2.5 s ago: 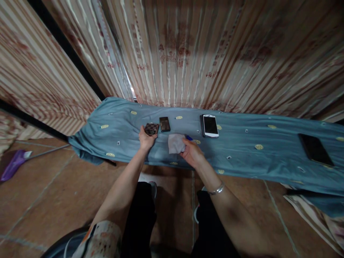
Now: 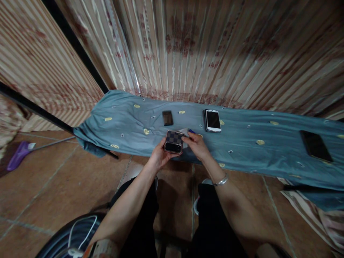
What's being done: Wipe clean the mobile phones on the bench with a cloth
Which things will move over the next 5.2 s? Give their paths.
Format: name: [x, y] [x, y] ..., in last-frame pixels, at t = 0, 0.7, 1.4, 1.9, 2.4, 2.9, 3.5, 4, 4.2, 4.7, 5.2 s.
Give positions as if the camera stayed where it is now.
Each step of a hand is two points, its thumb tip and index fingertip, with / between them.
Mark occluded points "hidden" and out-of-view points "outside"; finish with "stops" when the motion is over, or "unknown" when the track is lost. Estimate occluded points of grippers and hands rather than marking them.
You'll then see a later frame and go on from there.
checkered flip phone: [174, 141] [176, 144] [173, 147] [167, 146] [169, 138] [170, 139] [173, 143] [174, 140] [175, 142] [179, 146] [176, 142]
small gray cleaning cloth: [184, 135] [182, 137] [173, 135] [172, 136] [170, 142] [175, 138] [177, 138] [174, 144] [173, 146] [184, 137] [186, 141]
left hand: [166, 137]/[174, 136] [171, 139]/[177, 137] [169, 139]/[177, 139] [161, 135]/[172, 132] [155, 133]/[167, 133] [158, 133]/[168, 131] [165, 134]/[176, 133] [166, 134]/[177, 139] [168, 136]/[180, 136] [174, 137]/[182, 136] [168, 137]/[176, 134]
right hand: [181, 137]/[181, 139] [180, 138]/[176, 136] [174, 143]/[170, 132] [166, 152]/[163, 138] [166, 157]/[161, 144] [175, 150]/[171, 139] [181, 145]/[174, 134] [172, 151]/[163, 146] [175, 147]/[167, 143] [188, 140]/[179, 133] [188, 140]/[182, 134]

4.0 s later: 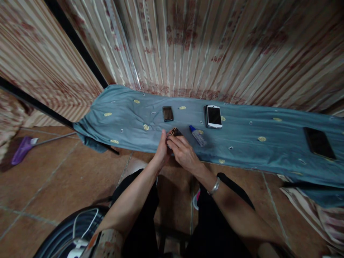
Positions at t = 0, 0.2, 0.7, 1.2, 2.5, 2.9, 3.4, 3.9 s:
checkered flip phone: [174, 136] [175, 138] [179, 142] [176, 138] [168, 132] stops
small gray cleaning cloth: [174, 140] [173, 142] [184, 133] [186, 137] [179, 144] [178, 143] [178, 145] hidden
left hand: [166, 129]/[177, 134] [168, 131]/[180, 132] [174, 133]/[182, 132] [168, 132]/[176, 130] [160, 129]/[166, 126] [165, 127]/[163, 123] stops
right hand: [172, 147]/[163, 141] [175, 143]/[167, 139] [188, 136]/[179, 129] [188, 136]/[182, 130] [180, 142]/[175, 139] [178, 141]/[176, 140] [174, 141]/[175, 139] unknown

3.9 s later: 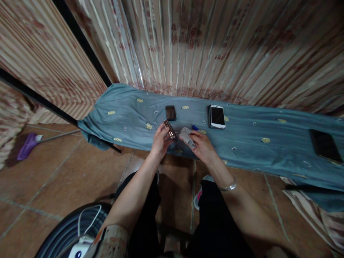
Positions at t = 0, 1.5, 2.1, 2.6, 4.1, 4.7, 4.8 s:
checkered flip phone: [170, 131] [174, 132] [179, 136] [183, 142] [180, 135] [176, 134] [175, 134]
small gray cleaning cloth: hidden [182, 140] [183, 136] [189, 140] [189, 141] [186, 147] [185, 147]
left hand: [169, 127]/[167, 123] [170, 125]/[173, 129] [180, 131]/[182, 132] [187, 138]/[185, 132] [181, 132]/[181, 132] [176, 130]/[175, 130] [176, 130]/[173, 129]

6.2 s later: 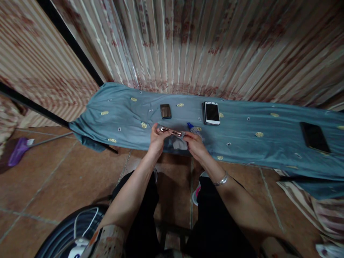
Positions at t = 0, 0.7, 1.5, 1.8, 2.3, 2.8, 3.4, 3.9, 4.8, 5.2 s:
checkered flip phone: [171, 132] [175, 131] [171, 127] [169, 129] [177, 131] [177, 132] [181, 135] [183, 138] [177, 130] [174, 128]
small gray cleaning cloth: [180, 143] [183, 139] [175, 132] [171, 132] [181, 131] [181, 129] [185, 129] [188, 129] [183, 136] [181, 143]
left hand: [171, 131]/[158, 124] [179, 135]/[170, 127] [174, 129]/[174, 131] [168, 124]/[172, 129] [177, 130]/[180, 135] [175, 130]/[178, 133] [185, 137]/[184, 137] [187, 140]/[187, 138] [179, 131]/[177, 131] [179, 130]/[173, 129]
right hand: [181, 138]/[179, 135] [187, 132]/[183, 126] [178, 137]/[171, 125] [175, 142]/[167, 130] [183, 134]/[177, 120] [184, 134]/[177, 124] [186, 134]/[178, 122] [189, 134]/[180, 125] [185, 137]/[178, 127] [185, 138]/[177, 132]

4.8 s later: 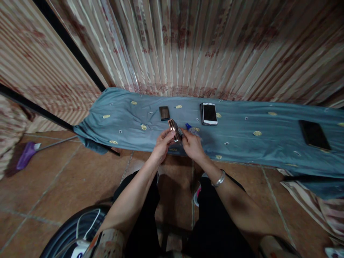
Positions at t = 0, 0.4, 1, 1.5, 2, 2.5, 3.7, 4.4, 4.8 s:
checkered flip phone: [175, 130] [171, 129] [172, 130] [171, 130] [179, 136] [178, 134] [176, 128] [163, 132] [164, 132]
small gray cleaning cloth: [181, 136] [179, 143] [179, 144] [184, 145] [189, 144] [185, 145] hidden hidden [175, 156]
left hand: [176, 131]/[175, 131] [176, 131]/[170, 130] [180, 137]/[169, 127] [178, 138]/[167, 126] [181, 147]/[178, 129] [182, 144]/[175, 123] [179, 127]/[168, 119] [152, 116]/[162, 117] [152, 117]/[163, 117]
right hand: [183, 137]/[176, 128] [183, 138]/[175, 132] [181, 140]/[176, 142] [185, 141]/[182, 143] [183, 130]/[183, 135] [184, 128]/[184, 130] unknown

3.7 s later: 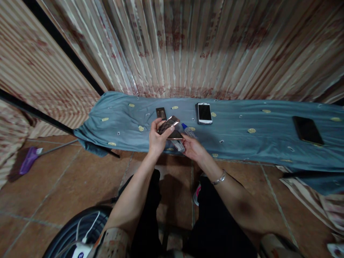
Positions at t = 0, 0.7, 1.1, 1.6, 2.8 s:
checkered flip phone: [171, 128] [159, 133] [159, 132] [160, 133] [166, 132]
left hand: [173, 127]/[162, 120] [148, 118]/[157, 118] [148, 118]/[158, 117] [147, 121]/[162, 119] [154, 125]/[171, 124]

